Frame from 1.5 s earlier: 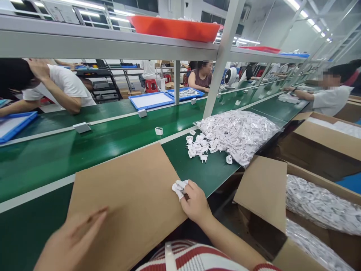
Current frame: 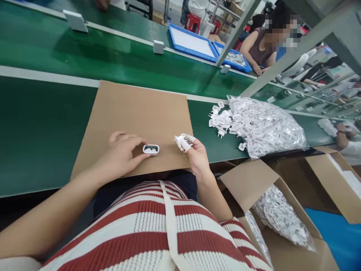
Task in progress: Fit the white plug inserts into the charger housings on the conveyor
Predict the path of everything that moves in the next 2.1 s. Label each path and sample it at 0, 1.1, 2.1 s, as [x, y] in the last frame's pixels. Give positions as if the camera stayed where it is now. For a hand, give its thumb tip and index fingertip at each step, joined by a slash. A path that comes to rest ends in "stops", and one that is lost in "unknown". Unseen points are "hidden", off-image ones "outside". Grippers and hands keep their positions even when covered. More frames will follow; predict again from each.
white plug insert: [180, 142] [149, 146] [150, 147]
left hand: [151, 152]/[148, 146] [154, 153]/[152, 146] [153, 152]/[153, 140]
right hand: [181, 142]/[181, 136] [159, 149]/[148, 144] [163, 150]/[152, 151]

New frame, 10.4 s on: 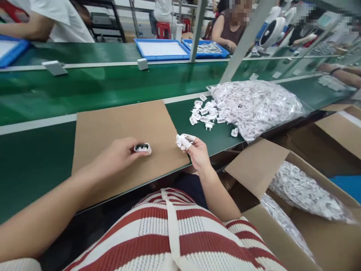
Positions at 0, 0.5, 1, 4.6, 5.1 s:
white charger housing: [142, 149] [126, 169] [122, 171] [14, 74] [14, 74]
white plug insert: [180, 141] [149, 159] [124, 167] outside outside
left hand: [147, 145]/[143, 141] [138, 169]/[137, 160] [137, 170]/[136, 158] unknown
right hand: [180, 139]/[180, 135] [157, 156]/[158, 150] [143, 163]/[135, 162] [165, 163]/[158, 156] [185, 130]/[184, 125]

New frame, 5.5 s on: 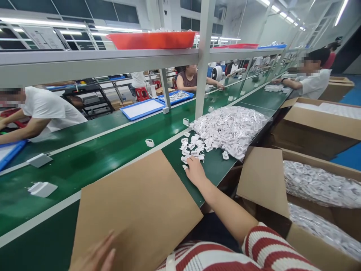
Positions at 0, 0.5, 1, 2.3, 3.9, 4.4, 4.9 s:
white charger housing: [149, 143] [149, 143] [147, 157] [120, 253] hidden hidden [36, 217]
white plug insert: hidden [186, 159] [189, 159] [132, 237] hidden hidden [27, 217]
white charger housing: [186, 121] [186, 121] [186, 121] [186, 121] [186, 121] [170, 155] [149, 202]
white plug insert: hidden hidden hidden hidden [180, 177] [177, 179] [177, 191]
right hand: [188, 167]/[184, 164] [186, 162]/[182, 156] [184, 158]/[183, 155] [155, 221]/[145, 228] [180, 183]/[180, 177] [171, 192]/[173, 186] [179, 185]/[182, 173]

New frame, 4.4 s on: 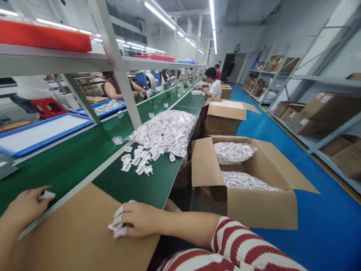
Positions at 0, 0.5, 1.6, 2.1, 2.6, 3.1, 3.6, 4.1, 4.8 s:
white charger housing: [113, 161] outside outside outside outside outside hidden hidden hidden
white plug insert: [115, 225] outside outside outside outside outside hidden hidden hidden
white charger housing: [117, 140] [117, 140] [117, 140] [117, 140] [117, 140] [117, 140] [117, 140] [117, 164] [114, 240]
white plug insert: hidden hidden hidden hidden hidden [123, 181] [98, 205] [99, 251] outside
right hand: [118, 243]/[119, 233] [124, 228]/[129, 208] outside outside outside [136, 175]/[131, 173] [117, 190]/[114, 186] [111, 234]/[113, 219] [97, 263]/[86, 267]

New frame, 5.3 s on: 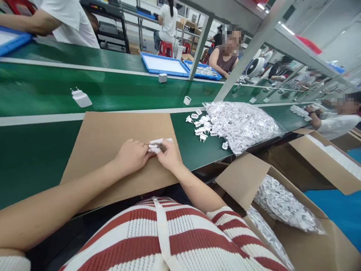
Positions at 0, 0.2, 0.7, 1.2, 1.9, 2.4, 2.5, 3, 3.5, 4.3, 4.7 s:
white charger housing: [152, 149] [154, 140] [139, 99] [128, 99] stops
white plug insert: [154, 146] [153, 137] [139, 94] [127, 93] stops
white charger housing: [187, 100] [187, 100] [187, 100] [187, 100] [170, 140] [160, 145] [159, 146] [159, 145] [157, 143] stops
white plug insert: hidden hidden [193, 136] [194, 130] [175, 143] [163, 144] stops
left hand: [154, 152]/[147, 153] [154, 143]/[146, 144] [141, 105]/[134, 102] [167, 102]/[171, 89] [168, 147]/[167, 142] [165, 150]/[165, 147] [166, 150]/[164, 149] [165, 151]/[165, 145] [165, 151]/[165, 140] [165, 151]/[166, 144] [165, 151]/[166, 144]
right hand: [153, 148]/[149, 143] [164, 143]/[165, 130] [195, 141]/[192, 137] [195, 133]/[196, 128] [179, 146]/[175, 139] [171, 149]/[161, 145] [171, 149]/[161, 145] [171, 149]/[162, 148] [167, 147]/[163, 141] [171, 150]/[163, 149] [171, 150]/[162, 148]

